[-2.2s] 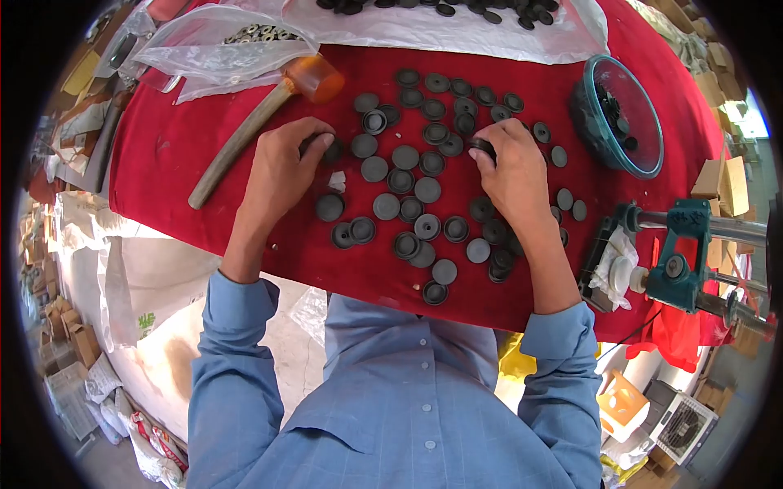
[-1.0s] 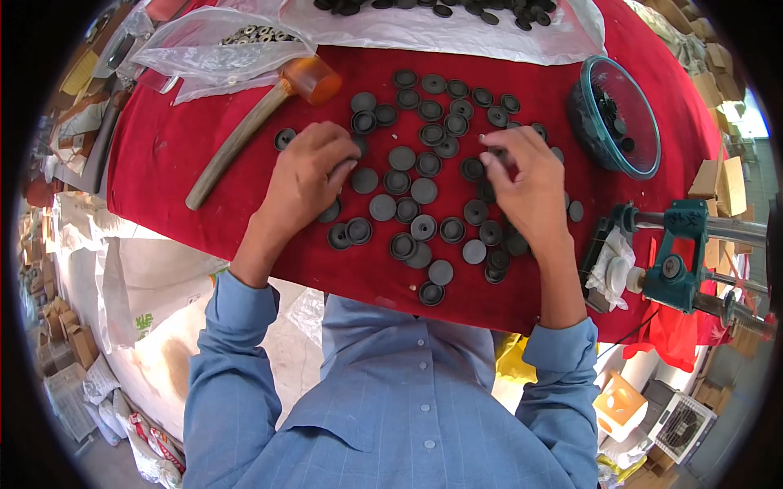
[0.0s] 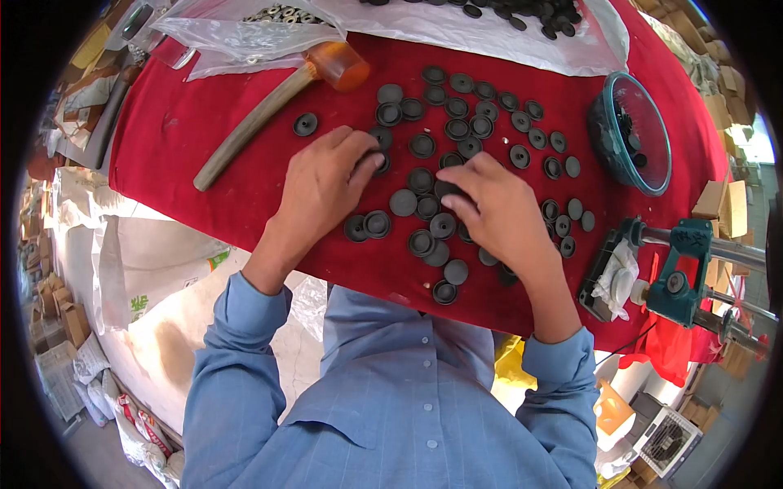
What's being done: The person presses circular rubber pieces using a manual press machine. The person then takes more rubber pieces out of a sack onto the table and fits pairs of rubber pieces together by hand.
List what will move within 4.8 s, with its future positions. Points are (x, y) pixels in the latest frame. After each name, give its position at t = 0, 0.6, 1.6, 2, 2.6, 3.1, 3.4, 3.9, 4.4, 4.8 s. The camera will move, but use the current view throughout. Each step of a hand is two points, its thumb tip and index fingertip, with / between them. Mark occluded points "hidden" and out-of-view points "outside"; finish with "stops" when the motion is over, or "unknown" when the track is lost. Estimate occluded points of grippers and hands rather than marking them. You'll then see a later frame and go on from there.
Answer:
black rubber disc: (326, 175) (306, 169) stops
left hand: (376, 164)/(376, 143) (393, 202)/(398, 187) (386, 243)/(399, 227) (335, 206)/(346, 178) (324, 210)/(324, 184) (320, 217)/(325, 189) (303, 208)/(299, 187) (330, 242)/(343, 212) (364, 247)/(382, 225) (369, 246)/(380, 235)
right hand: (455, 199)/(448, 175) (466, 205)/(475, 181) (443, 273)/(447, 247) (447, 288)/(459, 255) (438, 269)/(453, 233) (424, 269)/(435, 242) (426, 273)/(428, 262) (393, 276)/(388, 255) (477, 293)/(482, 274) (490, 280)/(498, 259)

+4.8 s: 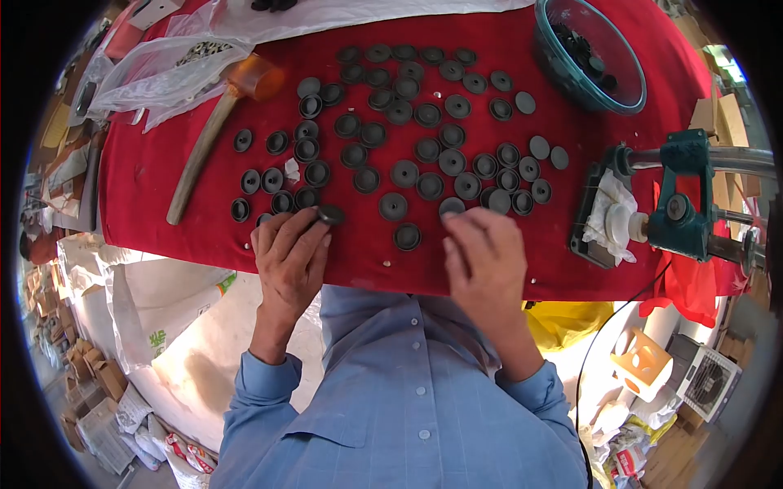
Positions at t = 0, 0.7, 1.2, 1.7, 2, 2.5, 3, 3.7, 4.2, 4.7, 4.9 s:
black rubber disc: (559, 158) (559, 158) (559, 158) (559, 158) (562, 155) (568, 151) (574, 146) (558, 142) (547, 139) stops
left hand: (321, 237)/(324, 224) (454, 239)/(463, 205) (444, 230)/(456, 215) (496, 251)/(513, 230) (496, 243)/(505, 220) (482, 255)/(496, 227) (480, 255)/(492, 229) (481, 252)/(491, 230) (452, 224)/(462, 192) (420, 149)/(420, 100) (427, 153)/(429, 96)
right hand: (449, 245)/(447, 220) (507, 243)/(516, 230) (493, 218)/(496, 193) (570, 183)/(575, 161) (544, 159)/(546, 135) (560, 161)/(561, 147) (572, 150)/(576, 139) (533, 106)/(536, 94) (561, 205)/(568, 179) (550, 220)/(555, 198) (548, 224)/(554, 202)

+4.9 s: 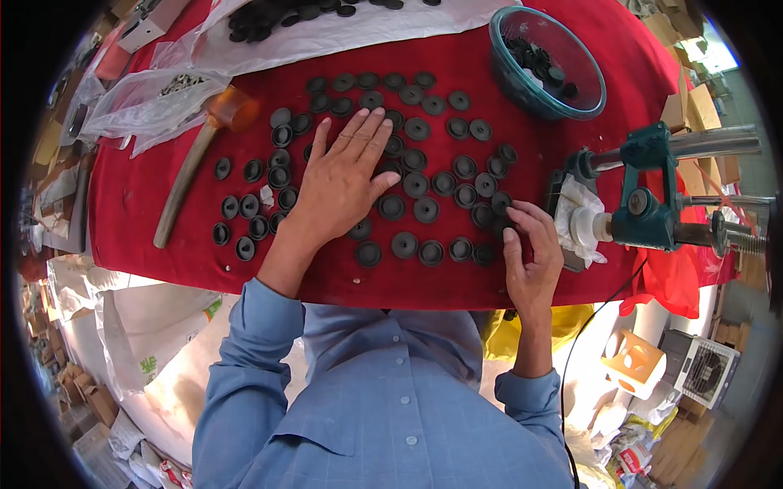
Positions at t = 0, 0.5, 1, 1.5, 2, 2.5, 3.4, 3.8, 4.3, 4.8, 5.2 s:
black rubber disc: (460, 249) (460, 249) (460, 249) (458, 249) (425, 252) (420, 305) hidden hidden hidden hidden hidden
handful of black rubber discs: hidden (483, 253) (484, 252) (462, 252) (435, 258) (455, 257) (445, 347) (424, 340) hidden hidden hidden
left hand: (390, 175)/(388, 121) (381, 175)/(378, 116) (342, 235)/(351, 218) (358, 283)/(365, 273) (368, 277)/(360, 262) (379, 275)/(364, 256) (405, 304)/(411, 287) (423, 278)/(430, 261) (426, 276)/(432, 263) (409, 299)/(415, 291) (398, 309)/(401, 300)
right hand: (510, 233)/(514, 211) (513, 258)/(523, 230) (488, 262)/(494, 240) (460, 271)/(466, 240) (433, 275)/(436, 241) (454, 262)/(452, 230) (445, 353)/(428, 357) (422, 347)/(407, 344) (465, 279)/(466, 267) (450, 262)/(450, 257) (447, 256)/(449, 251)

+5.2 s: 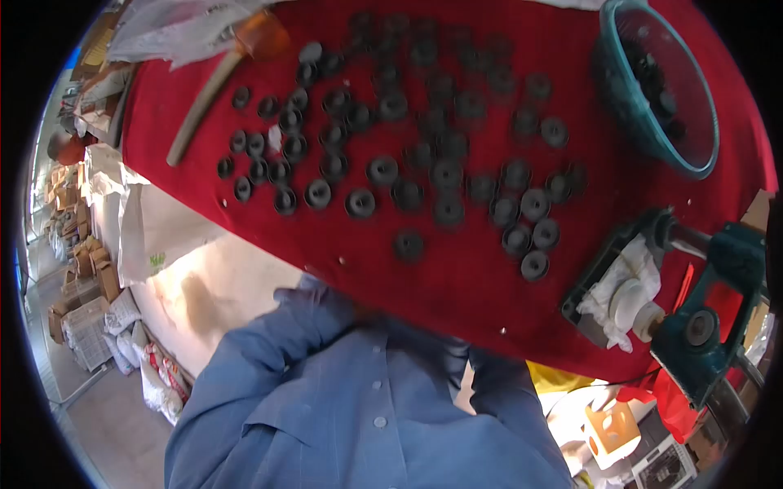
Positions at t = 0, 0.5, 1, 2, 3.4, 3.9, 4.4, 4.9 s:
handful of black rubber discs: hidden hidden hidden (373, 210) (370, 267) (330, 153) (318, 159) (313, 138)
handful of black rubber discs: hidden (315, 273) (299, 244) (234, 266) (227, 213) (250, 176) (255, 183) (222, 173)
left hand: (399, 291)/(407, 282) (321, 267)/(330, 261) (298, 231)/(306, 227) (247, 254)/(247, 249) (232, 207)/(231, 186) (264, 175)/(243, 170) (269, 182)/(246, 170) (229, 174)/(217, 157)
right hand: (478, 250)/(483, 245) (487, 271)/(496, 262) (521, 304)/(524, 282) (338, 224)/(340, 204) (340, 272)/(341, 248) (284, 156)/(298, 140) (293, 160)/(287, 143) (300, 155)/(284, 123)

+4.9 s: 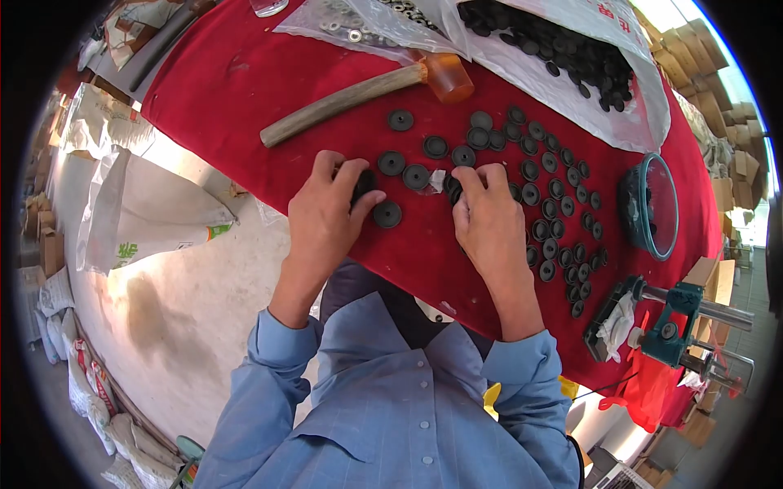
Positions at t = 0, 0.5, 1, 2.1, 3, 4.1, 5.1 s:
handful of black rubber discs: (454, 189) (436, 202) (643, 250) (664, 233) hidden hidden hidden
handful of black rubber discs: (363, 186) (387, 165) (437, 142) (663, 221) hidden hidden hidden
handful of black rubber discs: hidden hidden hidden (604, 260) (611, 273) (573, 278) (569, 236)
handful of black rubber discs: hidden hidden hidden hidden (575, 242) (550, 258) (528, 194)
left hand: (371, 190)/(363, 166) (406, 164)/(403, 140) (440, 152)/(447, 132) (660, 219)/(662, 206) (579, 252)/(587, 243) (555, 264)/(570, 254) (553, 222)/(542, 208)
right hand: (460, 204)/(460, 172) (442, 216)/(443, 184) (655, 244)/(656, 221) (607, 262)/(616, 244) (612, 276)/(615, 265) (568, 288)/(581, 271) (559, 231)/(571, 216)

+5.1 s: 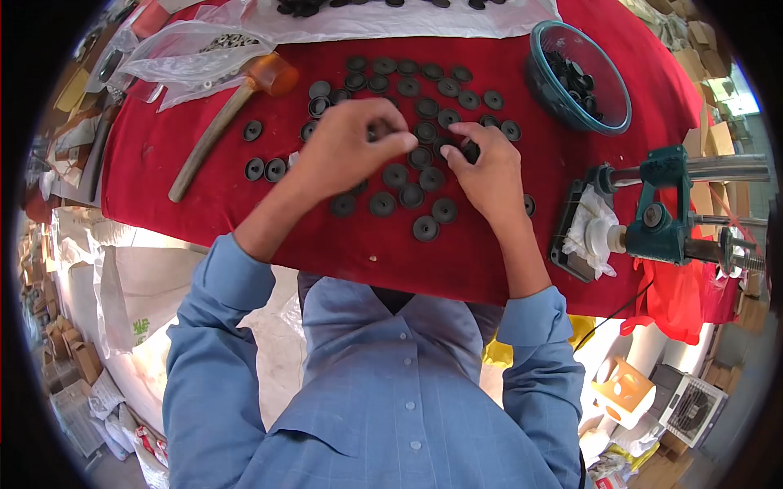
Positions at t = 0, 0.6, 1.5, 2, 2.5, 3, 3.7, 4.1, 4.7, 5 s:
handful of black rubber discs: (465, 150) (436, 142) (551, 106) (589, 84) hidden hidden hidden hidden hidden hidden
handful of black rubber discs: (378, 131) (414, 164) (512, 90) (576, 71) hidden hidden hidden hidden hidden hidden
handful of black rubber discs: hidden hidden hidden (501, 125) (498, 117) (468, 76) (440, 67) (450, 49) (387, 79) (378, 81)
handful of black rubber discs: hidden hidden hidden (433, 108) (425, 103) (328, 35) (398, 62) (392, 38) (352, 68) (358, 70)
left hand: (412, 144)/(396, 137) (414, 169)/(409, 143) (521, 101)/(528, 85) (491, 66)/(496, 64) (428, 114)/(433, 92) (356, 28)/(357, 30) (398, 72)/(401, 53) (408, 42)/(402, 41) (357, 71)/(334, 69) (362, 87)/(345, 73)
right hand: (450, 150)/(457, 129) (441, 154)/(429, 123) (533, 101)/(557, 73) (519, 114)/(521, 103) (492, 123)/(490, 104) (462, 83)/(465, 63) (428, 74)/(439, 63) (445, 34)/(434, 36) (372, 90)/(397, 78) (370, 89)/(391, 73)

